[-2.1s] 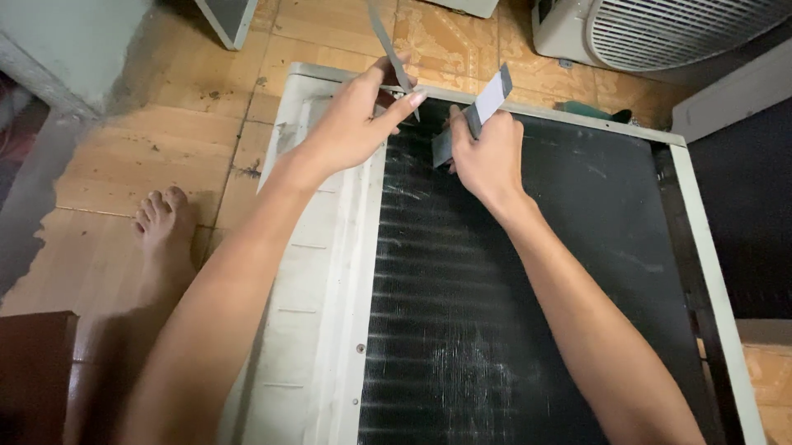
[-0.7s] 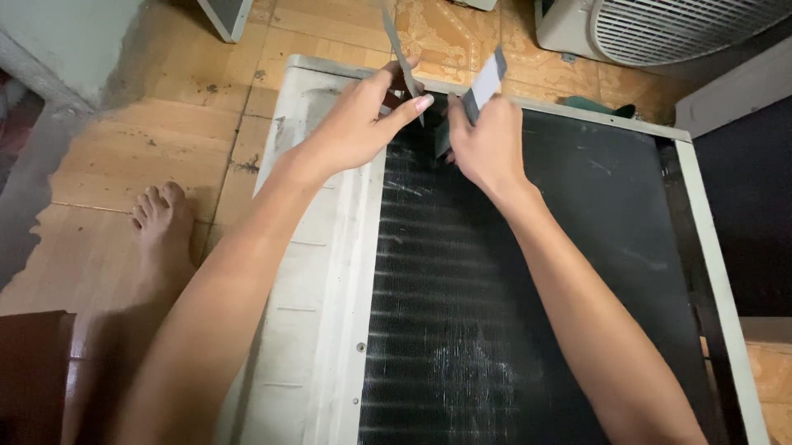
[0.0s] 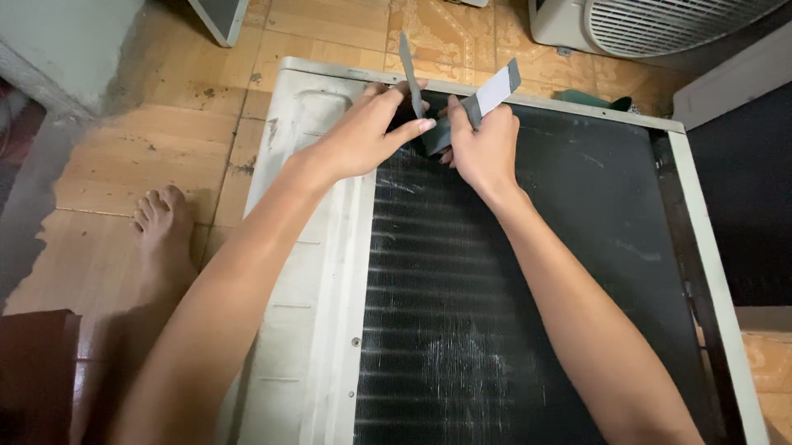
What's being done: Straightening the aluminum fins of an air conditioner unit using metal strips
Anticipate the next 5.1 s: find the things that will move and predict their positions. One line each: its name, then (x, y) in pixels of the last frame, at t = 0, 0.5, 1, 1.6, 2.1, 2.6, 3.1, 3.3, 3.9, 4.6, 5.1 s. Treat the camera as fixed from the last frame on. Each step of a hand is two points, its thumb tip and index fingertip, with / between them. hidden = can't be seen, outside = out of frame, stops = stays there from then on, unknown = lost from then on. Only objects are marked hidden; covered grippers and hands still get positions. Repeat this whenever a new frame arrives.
plain gray metal strip: (412, 80) (413, 81) (423, 81) (414, 86) (416, 101) (422, 91) (407, 83) (404, 103) (399, 108) (422, 107) (411, 112)
left hand: (425, 125)/(421, 87) (423, 128)/(420, 90) (426, 127)/(420, 95) (420, 127)/(421, 86) (421, 138)/(424, 94) (427, 131)/(424, 92) (420, 123)/(422, 83) (413, 139)/(420, 95) (410, 142)/(422, 98) (421, 134)/(438, 100) (417, 123)/(438, 108)

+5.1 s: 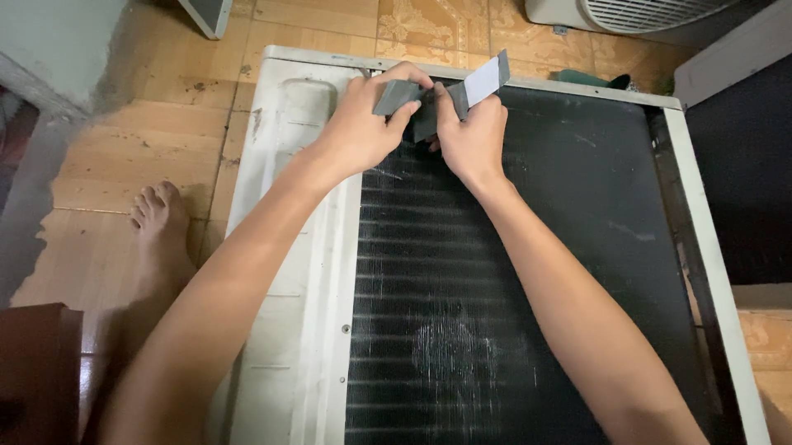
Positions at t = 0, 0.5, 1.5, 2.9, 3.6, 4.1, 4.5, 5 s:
plain gray metal strip: (398, 96) (395, 98) (388, 85) (390, 89) (394, 98) (406, 84) (416, 64) (408, 66)
left hand: (405, 107)/(426, 91) (406, 105)/(425, 90) (399, 93)/(411, 74) (403, 100)/(414, 78) (404, 104)/(409, 84) (408, 98)/(410, 79) (411, 90)/(410, 80) (409, 88)/(410, 74)

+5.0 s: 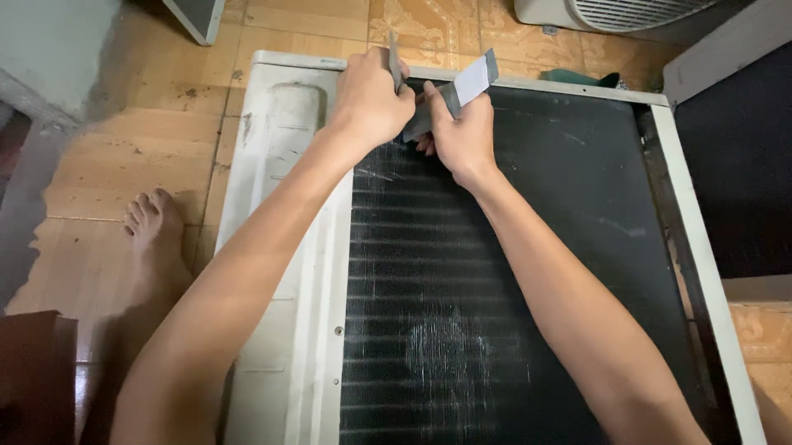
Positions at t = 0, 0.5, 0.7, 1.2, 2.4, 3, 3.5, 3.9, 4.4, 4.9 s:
plain gray metal strip: (396, 68) (393, 69) (397, 70) (373, 82) (374, 80) (377, 81) (377, 82) (379, 83) (381, 85) (400, 88)
gray metal strip with white label: (450, 96) (451, 97) (448, 96) (491, 92) (483, 92) stops
left hand: (397, 91)/(398, 76) (397, 88)/(399, 75) (399, 89)/(398, 71) (390, 94)/(394, 82) (391, 98)/(398, 92) (389, 98)/(397, 95) (389, 95)/(397, 95) (390, 96)/(398, 97) (394, 98)/(396, 94) (402, 104)/(404, 94)
right hand: (429, 90)/(424, 108) (428, 90)/(425, 108) (429, 87)/(421, 106) (470, 78)/(456, 95) (461, 79)/(448, 94) stops

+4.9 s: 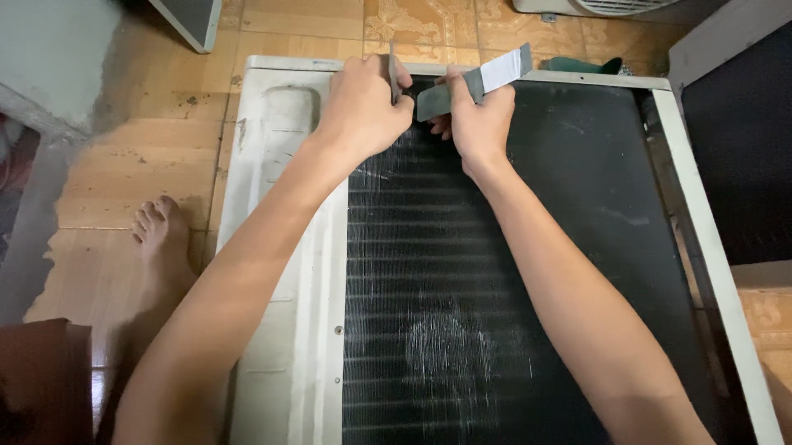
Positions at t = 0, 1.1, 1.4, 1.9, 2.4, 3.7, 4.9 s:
gray metal strip with white label: (474, 83) (448, 92) (445, 90) (444, 92) (435, 91) (419, 82) (467, 85)
left hand: (397, 98)/(399, 88) (390, 136)/(401, 73) (392, 140)/(398, 69) (391, 139)/(400, 68) (403, 140)/(395, 91) (385, 140)/(380, 76) (406, 130)/(395, 83)
right hand: (452, 72)/(443, 91) (423, 91)/(422, 98) (423, 89)/(421, 99) (424, 89)/(421, 99) (419, 84)/(412, 107) (408, 84)/(415, 97) (448, 84)/(433, 87)

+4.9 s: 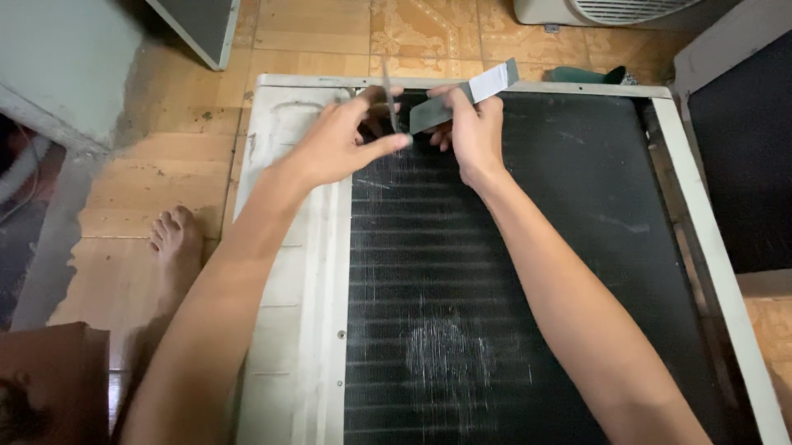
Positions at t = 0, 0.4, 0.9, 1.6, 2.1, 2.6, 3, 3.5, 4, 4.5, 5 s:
gray metal strip with white label: (463, 96) (443, 104) (445, 100) (461, 110) (445, 136) (440, 134) (422, 126) (419, 120) (414, 118) (427, 123) (436, 122)
left hand: (404, 141)/(393, 97) (396, 119)/(393, 96) (398, 128)/(386, 102) (397, 135)/(392, 99) (396, 134)/(389, 101) (395, 133)/(389, 100) (395, 133)/(390, 104) (392, 119)/(389, 118) stops
right hand: (444, 96)/(430, 99) (425, 115)/(419, 108) (432, 106)/(419, 103) (439, 108)/(430, 111) (425, 143)/(417, 142) (421, 141)/(415, 142) (410, 135)/(420, 152) (408, 130)/(414, 139) (401, 129)/(408, 133) (410, 123)/(415, 150) (417, 119)/(421, 151)

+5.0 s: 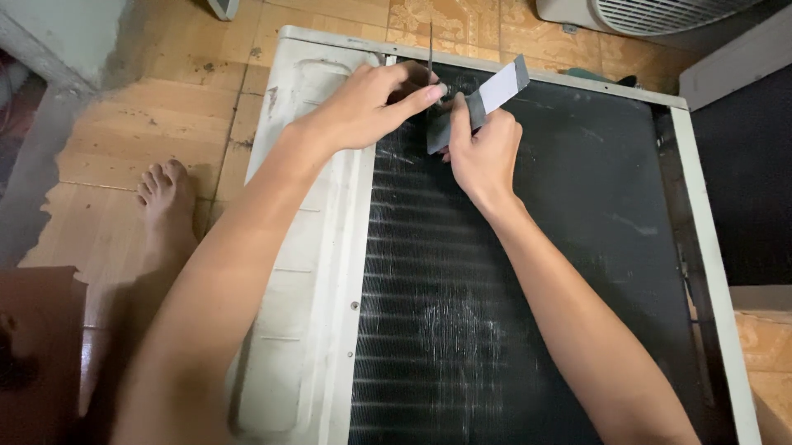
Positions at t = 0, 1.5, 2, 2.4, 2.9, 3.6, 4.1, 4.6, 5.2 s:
plain gray metal strip: (431, 62) (425, 74) (425, 74) (426, 74) (430, 75) (431, 71) (426, 78) (422, 70) (426, 63)
gray metal strip with white label: (476, 106) (492, 106) (483, 107) (481, 106) (473, 97) (470, 90) (479, 92) (491, 96) (479, 92)
left hand: (436, 94)/(427, 94) (417, 134)/(422, 72) (406, 134)/(400, 105) (410, 141)/(429, 70) (419, 133)/(435, 69) (420, 129)/(425, 82) (431, 132)/(420, 85) (423, 125)/(416, 76) (426, 108)/(426, 64)
right hand: (458, 100)/(455, 134) (468, 121)/(462, 98) (461, 123)/(453, 107) (459, 120)/(452, 106) (456, 113)/(447, 123) (451, 98)/(446, 108) (462, 95)/(445, 96) (472, 97)/(458, 95) (459, 101)/(452, 104)

